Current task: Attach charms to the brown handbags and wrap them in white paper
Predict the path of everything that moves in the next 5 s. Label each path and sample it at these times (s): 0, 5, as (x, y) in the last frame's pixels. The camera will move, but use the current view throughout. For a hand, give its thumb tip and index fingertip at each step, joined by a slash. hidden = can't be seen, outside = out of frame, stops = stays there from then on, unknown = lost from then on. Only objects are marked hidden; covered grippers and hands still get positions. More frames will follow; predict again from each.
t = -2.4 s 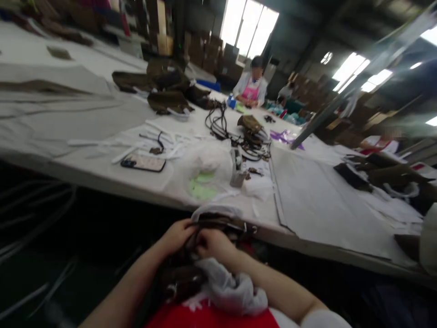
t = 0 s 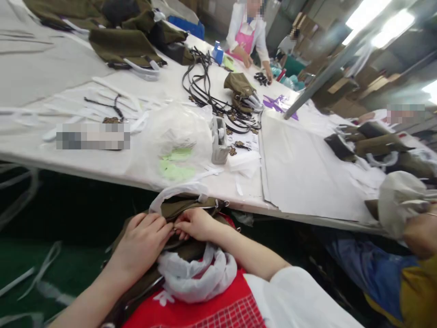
right hand: (177, 227)/(174, 231) (233, 101)/(237, 96)

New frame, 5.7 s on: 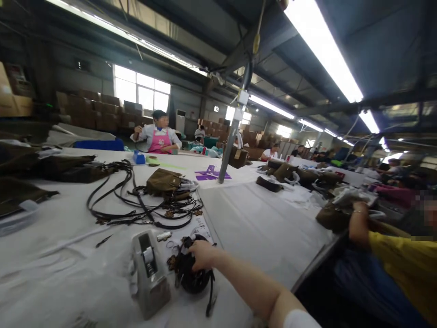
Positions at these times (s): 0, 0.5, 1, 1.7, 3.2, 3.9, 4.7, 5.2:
right hand: (191, 276)/(187, 257) outside unknown

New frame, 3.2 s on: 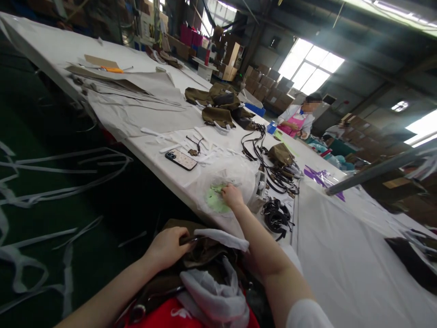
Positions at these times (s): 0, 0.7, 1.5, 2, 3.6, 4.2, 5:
brown handbag with white-wrapped handles: (201, 266) (201, 266) (201, 264) (194, 266) (190, 266) (194, 266) (189, 256)
small light green tag: hidden hidden (218, 189) (232, 189) hidden hidden hidden
left hand: (193, 240)/(188, 244) (193, 242)/(188, 244) (192, 243)/(187, 244) (193, 239)/(190, 241) (198, 238)/(195, 241) (199, 246)/(204, 237) unknown
right hand: (222, 191)/(222, 193) (221, 191)/(222, 193) (224, 192)/(222, 194) (233, 194)/(228, 196) (208, 250)/(202, 251) (202, 249)/(201, 259) (206, 247)/(196, 246)

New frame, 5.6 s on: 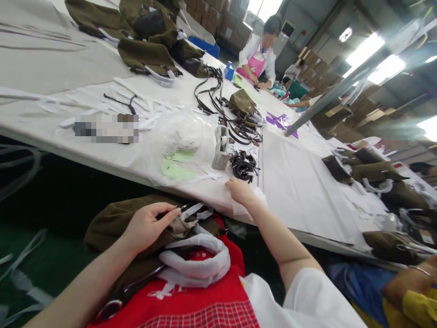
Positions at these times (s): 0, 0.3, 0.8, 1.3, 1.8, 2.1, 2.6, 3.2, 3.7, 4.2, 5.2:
brown handbag with white-wrapped handles: (164, 241) (163, 241) (160, 241) (154, 248) (154, 250) (154, 250) (156, 238) (152, 245) (148, 244) (167, 239) (221, 216)
small white paper piece: hidden (225, 181) (236, 157) (177, 220) (176, 221) (175, 222) (172, 219) (170, 218) hidden hidden hidden
left hand: (181, 211)/(180, 216) (180, 212)/(180, 216) (178, 213)/(178, 218) (173, 215)/(175, 224) (174, 216)/(173, 226) (172, 216)/(174, 226) (169, 220)/(168, 225) (159, 213)/(160, 220) (150, 208)/(150, 198) (165, 209)/(167, 215) (241, 185)/(239, 185)
right hand: (230, 188)/(226, 188) (227, 187)/(226, 190) (236, 162)/(234, 161) (179, 225)/(179, 230) (179, 224)/(181, 229) (179, 224)/(181, 230) (176, 222)/(173, 224) (178, 218)/(168, 210) (168, 222)/(160, 231) (180, 221)/(173, 230) (223, 239)/(210, 245)

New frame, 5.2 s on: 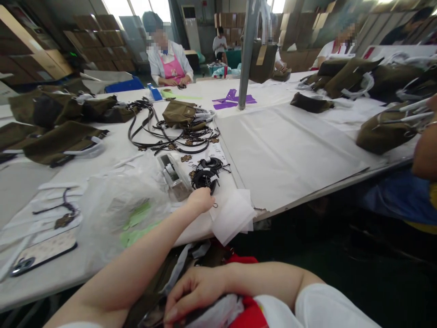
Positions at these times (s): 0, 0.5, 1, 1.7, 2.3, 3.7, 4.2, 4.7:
brown handbag with white-wrapped handles: (174, 282) outside outside outside outside outside stops
coiled black strap with white band: (203, 185) (184, 204) (188, 220) (185, 230) (178, 232) (177, 243) stops
left hand: (214, 199)/(212, 199) (166, 229)/(165, 233) (143, 264)/(155, 248) (143, 280)/(149, 285) (121, 273)/(128, 274) (137, 307)/(142, 315) (141, 305)/(144, 316) (141, 306)/(144, 317)
right hand: outside (147, 314)/(151, 325) (154, 271)/(155, 278) (142, 287)/(149, 293) (142, 314)/(154, 308) (148, 311)/(151, 313) stops

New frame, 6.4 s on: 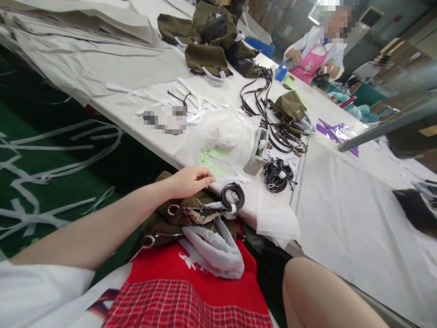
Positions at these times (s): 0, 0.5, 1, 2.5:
coiled black strap with white band: (232, 197) (234, 198) (232, 176) (141, 145)
left hand: (216, 180)/(213, 185) (237, 197)/(232, 187) (232, 173)/(225, 179) (126, 131)/(147, 148)

